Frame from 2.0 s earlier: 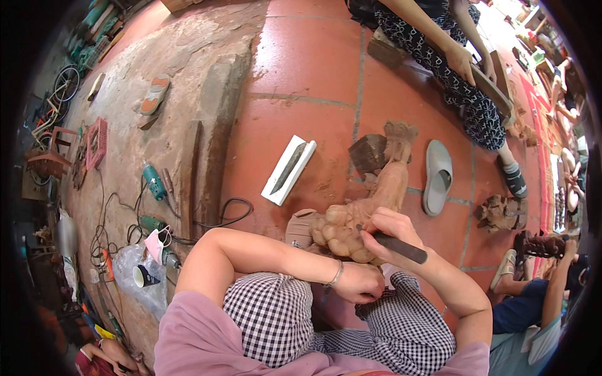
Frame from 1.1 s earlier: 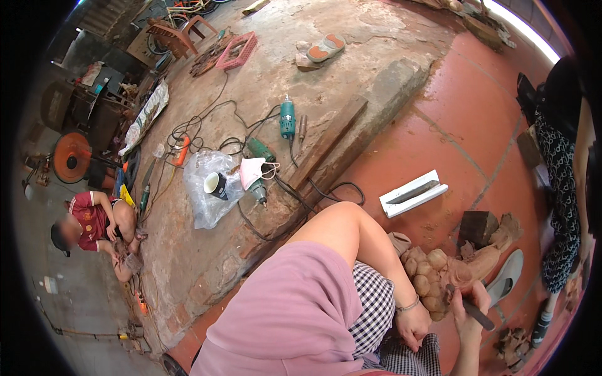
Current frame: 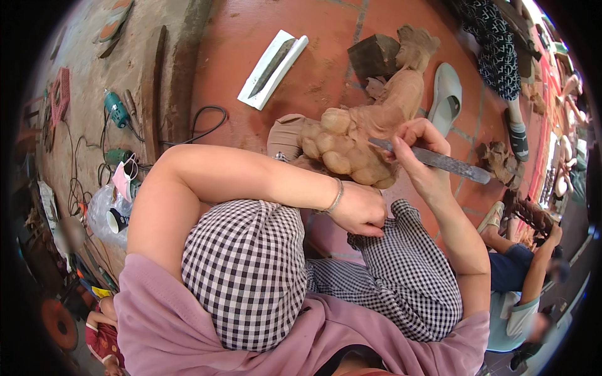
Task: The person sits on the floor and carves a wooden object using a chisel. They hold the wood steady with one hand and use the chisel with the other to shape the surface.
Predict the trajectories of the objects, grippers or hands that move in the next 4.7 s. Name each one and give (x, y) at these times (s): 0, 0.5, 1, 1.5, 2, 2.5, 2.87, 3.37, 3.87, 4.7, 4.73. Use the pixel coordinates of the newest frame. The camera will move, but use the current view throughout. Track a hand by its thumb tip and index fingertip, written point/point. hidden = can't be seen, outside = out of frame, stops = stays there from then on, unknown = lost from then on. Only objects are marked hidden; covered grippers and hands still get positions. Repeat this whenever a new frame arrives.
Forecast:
flat steel carving blade: (430, 158) (417, 165) (427, 162) (447, 147) (412, 105) (389, 77) (380, 67) (392, 62) (377, 62) (367, 63) (369, 61)
right hand: (392, 139)/(405, 146) (386, 144)/(399, 148) (386, 145)/(399, 147) (404, 138)/(416, 138) (383, 135)/(379, 127) (372, 119)/(367, 108) (361, 109)/(363, 102) (368, 105)/(367, 95) (367, 116)/(364, 100) (363, 114)/(364, 101) (361, 111)/(363, 99)

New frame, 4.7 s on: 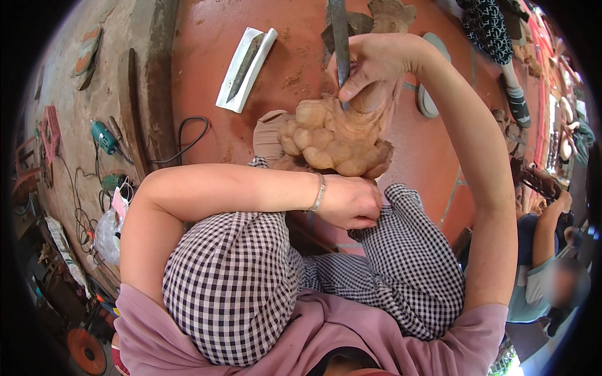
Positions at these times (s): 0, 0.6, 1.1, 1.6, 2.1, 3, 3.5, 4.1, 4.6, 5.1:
flat steel carving blade: (341, 45) (332, 48) (330, 42) (342, 49) (443, 96) (409, 160) (413, 163) (413, 173) (409, 164) (432, 155)
left hand: (368, 228)/(365, 221) (368, 228)/(364, 221) (368, 227)/(365, 220) (368, 227)/(364, 220) (367, 227)/(364, 220) (373, 226)/(370, 219) (369, 225)/(366, 217) (379, 226)/(375, 218) stops
right hand: (341, 100)/(342, 87) (340, 101)/(343, 89) (343, 104)/(349, 87) (346, 103)/(349, 93) (394, 94)/(400, 95) (371, 132)/(381, 131) (371, 135)/(382, 133) (382, 139)/(389, 140) (373, 137)/(384, 136) (400, 132)/(406, 129)

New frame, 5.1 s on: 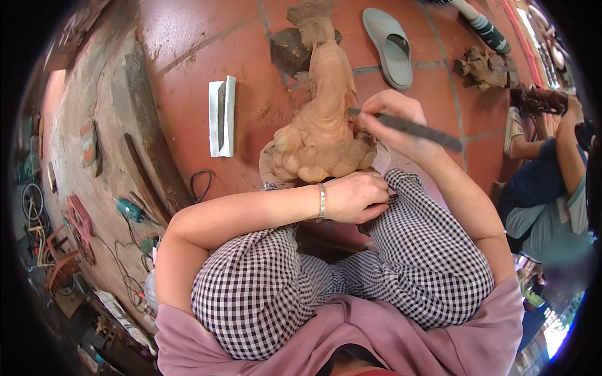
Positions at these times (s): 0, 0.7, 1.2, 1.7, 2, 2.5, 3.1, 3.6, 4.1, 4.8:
flat steel carving blade: (405, 126) (410, 113) (390, 135) (379, 154) (384, 154) (384, 158) (384, 158) (386, 157) (386, 156) (377, 149)
left hand: (380, 210)/(381, 205) (388, 202)/(386, 197) (390, 202)/(396, 190) (378, 197)/(387, 187) (380, 202)/(387, 189) stops
right hand: (363, 118)/(369, 113) (371, 101)/(371, 111) (343, 128)/(350, 122) (346, 137)/(350, 129) (350, 135)/(354, 128) (349, 141)/(353, 132) (348, 142)/(350, 133) (347, 143)/(350, 133) (347, 143)/(351, 133) (340, 138)/(343, 131)

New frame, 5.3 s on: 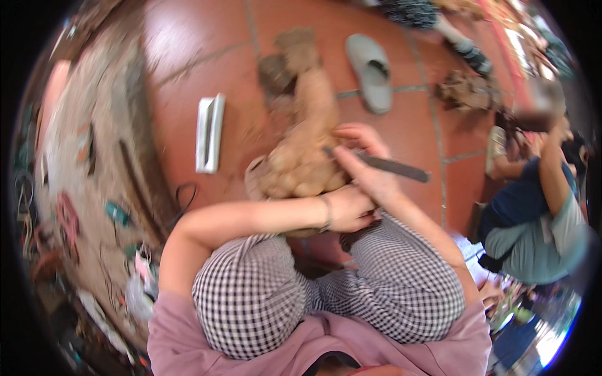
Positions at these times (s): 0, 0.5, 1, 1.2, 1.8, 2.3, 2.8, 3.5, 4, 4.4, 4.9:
flat steel carving blade: (376, 163) (383, 147) (387, 147) (395, 139) (374, 167) (358, 193) (355, 193) (356, 191) (362, 181) stops
left hand: (372, 220)/(372, 215) (381, 217)/(375, 213) (381, 218)/(377, 213) (381, 218)/(376, 213) (375, 240)/(375, 233) (380, 205)/(397, 189) (374, 214)/(393, 194) (390, 218)/(382, 209) (398, 216)/(391, 202) (400, 215)/(392, 203) (399, 212)/(393, 198)
right hand: (337, 149)/(340, 142) (343, 145)/(344, 144) (347, 140)/(346, 141) (351, 136)/(348, 136) (347, 153)/(352, 141) (341, 167)/(343, 152) (334, 168)/(336, 153) (337, 167)/(337, 151) (341, 170)/(341, 155) stops

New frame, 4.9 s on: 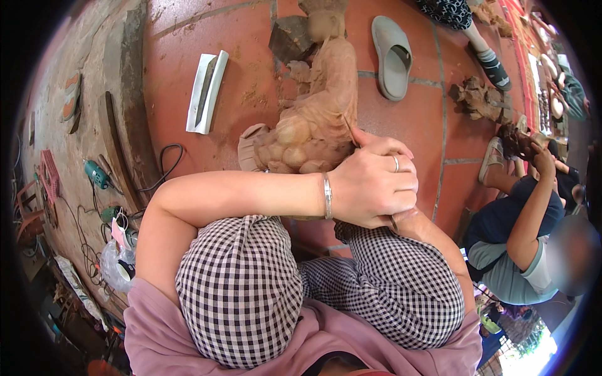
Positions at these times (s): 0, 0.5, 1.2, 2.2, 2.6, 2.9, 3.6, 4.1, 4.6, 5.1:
flat steel carving blade: (370, 172) (369, 175) (380, 176) (373, 165) (382, 163) (385, 162) (384, 157) (382, 156) (387, 160) (388, 161)
left hand: (405, 210)/(403, 195) (399, 216)/(399, 202) (392, 220)/(404, 211) (352, 157)/(346, 146) (375, 145)/(369, 128) (397, 139)/(393, 115) (406, 200)/(445, 178) (401, 195)/(436, 174) (395, 194)/(430, 176) (392, 193)/(427, 177)
right hand: (351, 157)/(352, 140) (355, 156)/(356, 138) (357, 153)/(355, 135) (362, 156)/(359, 139) (363, 158)/(359, 140) (367, 156)/(363, 137) (369, 151)/(362, 133) (377, 148)/(368, 132) (371, 138)/(360, 130) (369, 145)/(361, 135)

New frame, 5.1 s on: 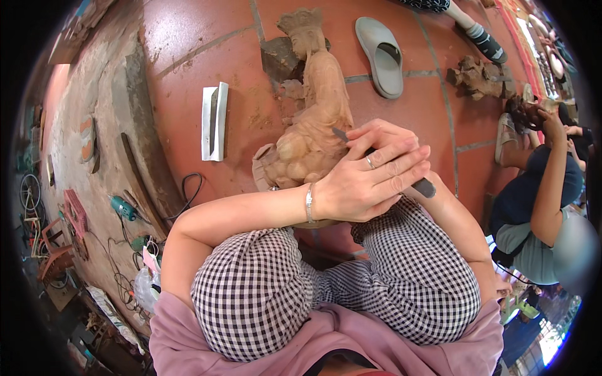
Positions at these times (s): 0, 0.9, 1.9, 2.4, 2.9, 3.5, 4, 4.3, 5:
flat steel carving blade: (384, 160) (384, 147) (399, 158) (392, 149) (388, 145) (342, 183) (297, 173) (287, 178) (294, 181)
left hand: (394, 190)/(423, 168) (390, 180)/(421, 153) (395, 186)/(433, 176) (393, 185)/(427, 166) (393, 184)/(427, 161) (348, 187)/(353, 175) (307, 171)/(320, 159) (299, 172)/(317, 162) (311, 172)/(328, 160)
right hand: (363, 148)/(356, 140) (359, 149)/(355, 140) (373, 153)/(368, 143) (371, 149)/(366, 139) (370, 151)/(367, 137) (339, 168)/(344, 157) (321, 187)/(324, 134) (321, 193)/(317, 134) (323, 193)/(324, 131)

